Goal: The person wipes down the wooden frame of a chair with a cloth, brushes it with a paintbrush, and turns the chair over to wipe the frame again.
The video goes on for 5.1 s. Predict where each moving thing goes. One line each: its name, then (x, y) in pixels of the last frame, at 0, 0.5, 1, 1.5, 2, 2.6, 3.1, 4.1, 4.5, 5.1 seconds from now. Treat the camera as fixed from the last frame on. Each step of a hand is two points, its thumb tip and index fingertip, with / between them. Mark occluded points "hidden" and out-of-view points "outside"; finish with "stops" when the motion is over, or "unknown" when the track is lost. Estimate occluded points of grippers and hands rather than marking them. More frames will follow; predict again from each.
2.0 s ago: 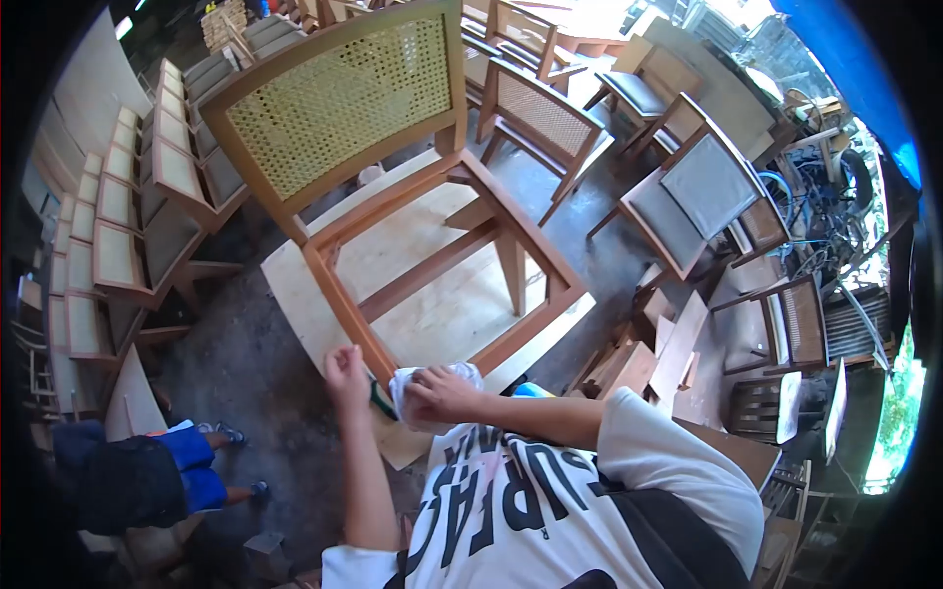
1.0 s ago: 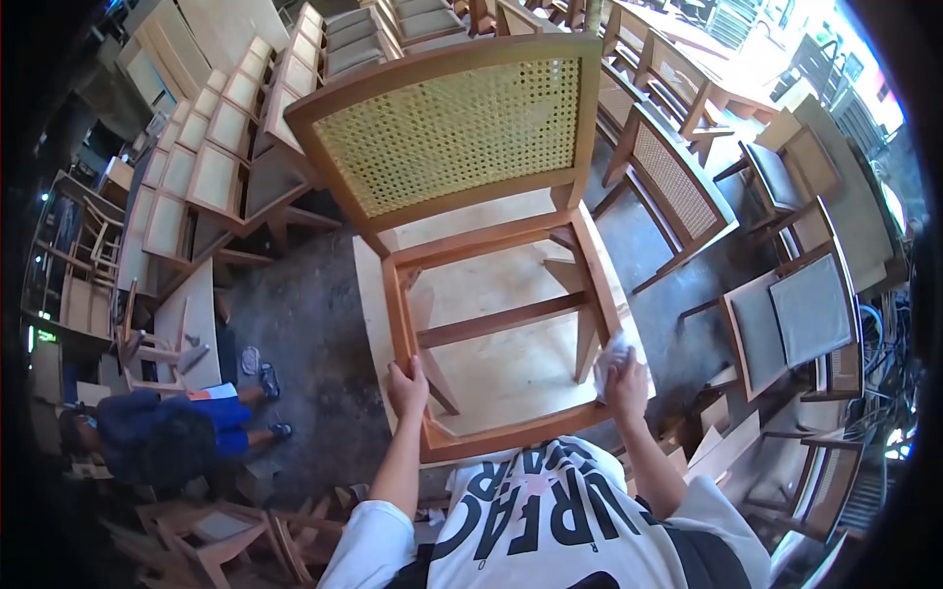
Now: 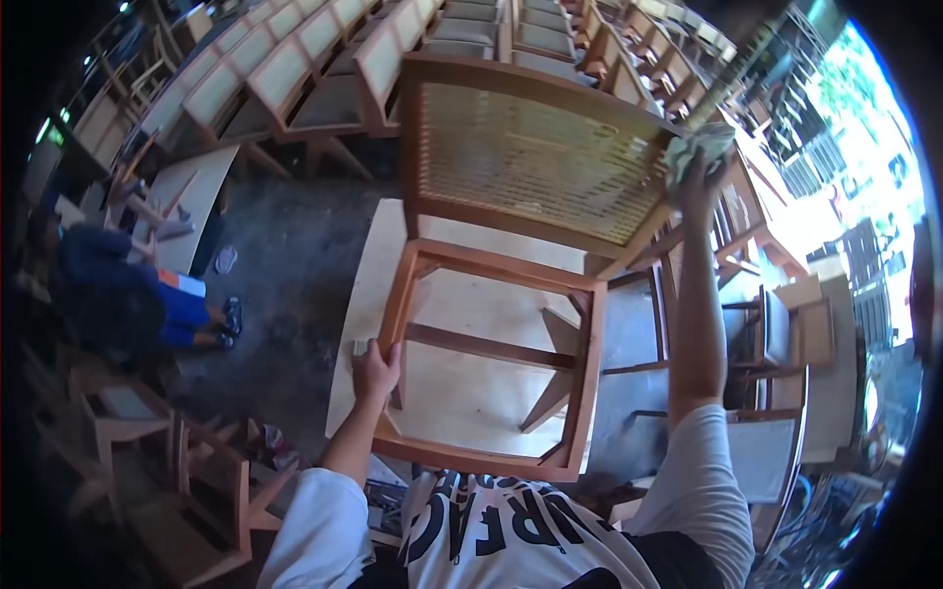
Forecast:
white cloth: (697, 153) (449, 69) (506, 82) (699, 144) (605, 283) (584, 411) (572, 473) (385, 485) (390, 416) (387, 361)
left hand: (397, 346)/(380, 350) (390, 346)/(376, 347) (397, 347)/(381, 351) (399, 344)/(381, 345) (399, 344)/(375, 340) (401, 347)/(382, 349) (405, 361)/(389, 373) (351, 476)/(383, 459) (399, 431)/(375, 414) (383, 346)/(403, 347)
right hand: (687, 157)/(704, 152) (399, 57)/(425, 49) (462, 70)/(493, 58) (707, 146)/(709, 151) (624, 273)/(606, 273) (583, 409)/(591, 412) (573, 474)/(586, 467) (408, 516)/(394, 499) (440, 462)/(445, 459) (434, 451)/(441, 455)

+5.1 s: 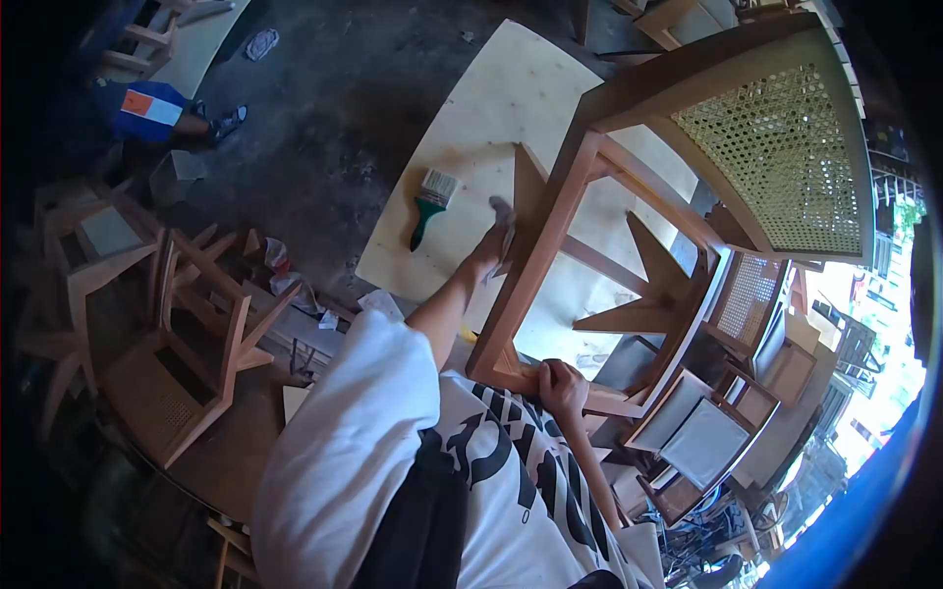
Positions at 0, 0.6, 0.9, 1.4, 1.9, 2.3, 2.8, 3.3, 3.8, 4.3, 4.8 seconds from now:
white cloth: (501, 228) (509, 206) (554, 154) (568, 175) (622, 55) hidden (882, 181) (871, 222) (872, 269) (856, 265) (795, 234)
left hand: (506, 211)/(523, 215) (514, 197)/(516, 215) (565, 144)/(566, 157) (570, 157)/(564, 154) (629, 50)/(641, 63) unknown
right hand: (546, 365)/(547, 369) (553, 365)/(553, 367) (554, 368)/(556, 368) (556, 373)/(558, 371) (556, 376)/(558, 375) (554, 377)/(556, 374) (723, 380)/(771, 350) (891, 214)/(879, 201) (895, 265)/(880, 263) (894, 276)/(885, 256) (806, 225)/(797, 213)

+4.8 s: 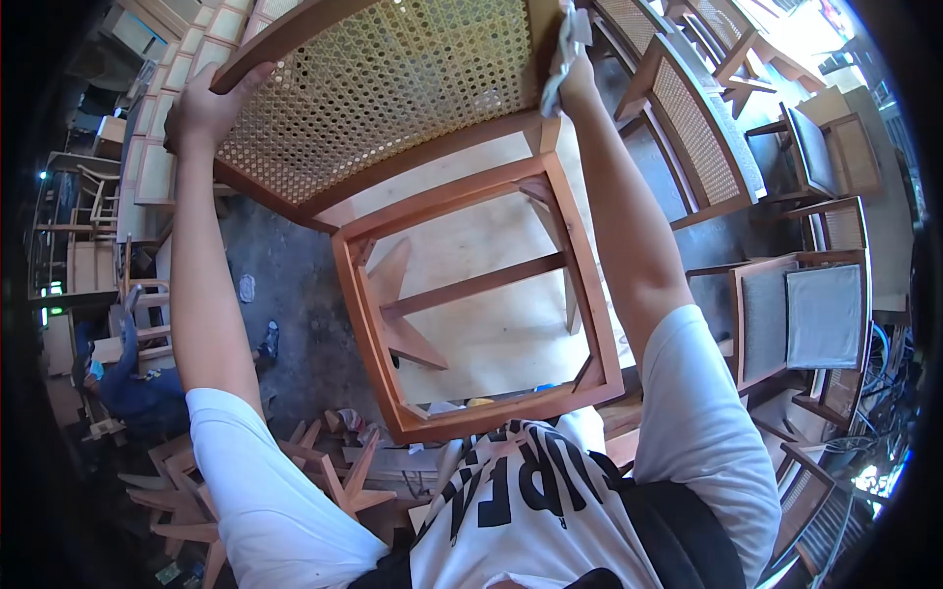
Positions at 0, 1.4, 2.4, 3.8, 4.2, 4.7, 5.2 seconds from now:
white cloth: (566, 56) (486, 421) (435, 435) (513, 424) (549, 416) (517, 421) (481, 417)
left hand: (269, 72)/(229, 85) (360, 302)/(347, 297) (351, 288)/(341, 286) stops
right hand: (550, 37)/(541, 41) (482, 424)/(495, 411) (428, 437)/(434, 422) (489, 427)/(497, 418) (517, 411)/(529, 400) (489, 419)/(499, 412) (454, 423)/(462, 410)

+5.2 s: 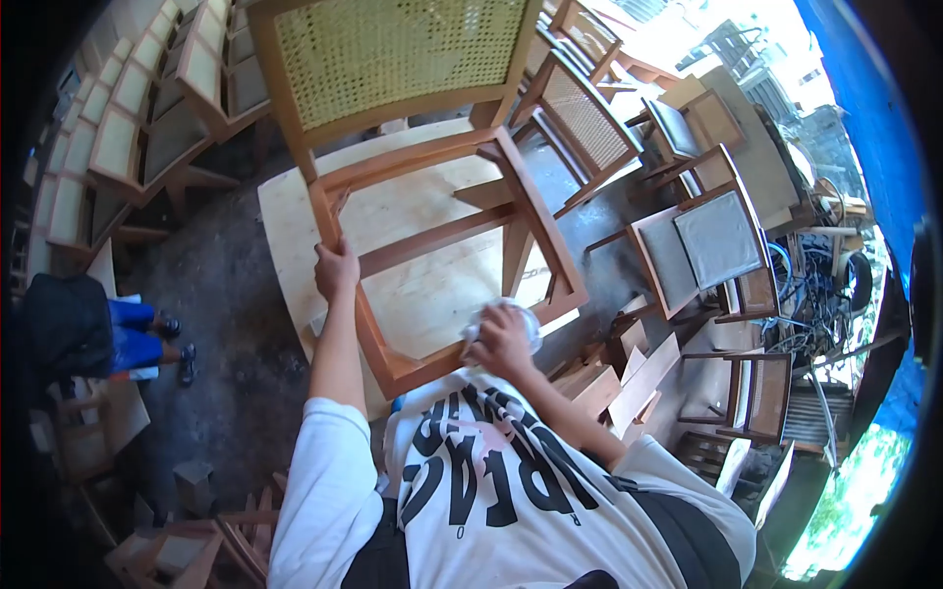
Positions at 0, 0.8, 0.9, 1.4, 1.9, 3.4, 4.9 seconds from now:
white cloth: (502, 328) (430, 357) (421, 358) (375, 254) (367, 182) (604, 295) (519, 180)
left hand: (343, 238)/(328, 249) (324, 236)/(327, 242) (322, 236)/(325, 241) (317, 235)/(327, 248) (333, 229)/(328, 243) (348, 233)/(327, 247) (346, 232)/(328, 249)
right hand: (477, 347)/(482, 331) (423, 381)/(407, 365) (412, 379)/(396, 363) (354, 255)/(345, 248) (351, 185)/(346, 183) (602, 287)/(615, 268) (516, 161)/(518, 165)

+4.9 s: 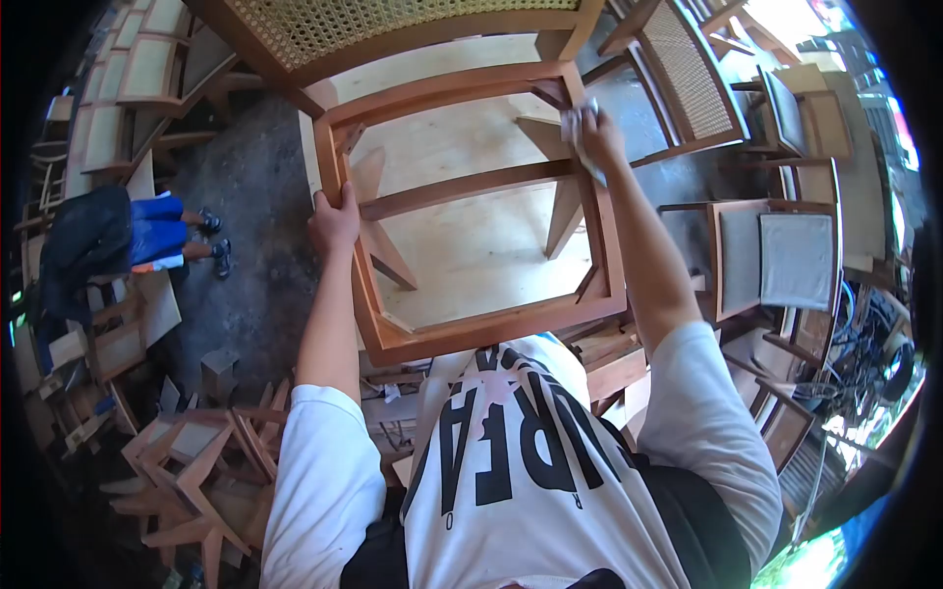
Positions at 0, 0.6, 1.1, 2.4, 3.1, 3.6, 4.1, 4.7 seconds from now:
white cloth: (585, 137) (604, 334) (439, 369) (379, 330) (349, 205) (340, 135) (338, 135) (354, 225)
left hand: (347, 184)/(331, 198) (347, 193)/(330, 202) (357, 302)/(345, 289) (368, 324)/(346, 306) (333, 191)/(314, 184) (321, 119)/(316, 130) (319, 116)/(316, 122) (339, 205)/(333, 214)
right hand: (585, 112)/(589, 116) (607, 324)/(623, 316) (437, 353)/(453, 352) (470, 310)/(473, 306) (465, 306)/(474, 309) stops

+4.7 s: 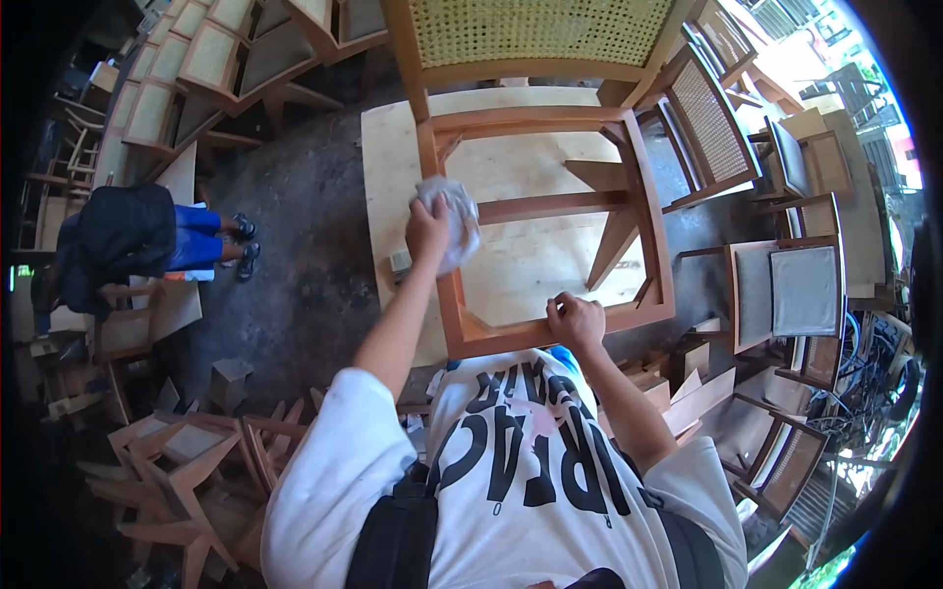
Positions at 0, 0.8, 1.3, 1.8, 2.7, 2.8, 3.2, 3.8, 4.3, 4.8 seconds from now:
white cloth: (448, 221) (457, 328) (470, 345) (608, 325) (675, 300) (678, 293) (657, 199) (630, 123) (664, 281) (630, 164)
left hand: (440, 200)/(427, 210) (442, 305)/(447, 311) (449, 345)/(452, 340) (585, 328)/(589, 331) (455, 290)/(432, 292) (442, 270)/(421, 273) (457, 225)/(437, 244) stops
right hand: (553, 302)/(559, 308) (552, 304)/(561, 315) (578, 371)/(575, 373) (607, 345)/(581, 353) (671, 297)/(661, 295) (674, 292)/(663, 291) (657, 210)/(654, 216) (623, 121)/(617, 126) (659, 282)/(652, 286) (629, 168)/(635, 156)

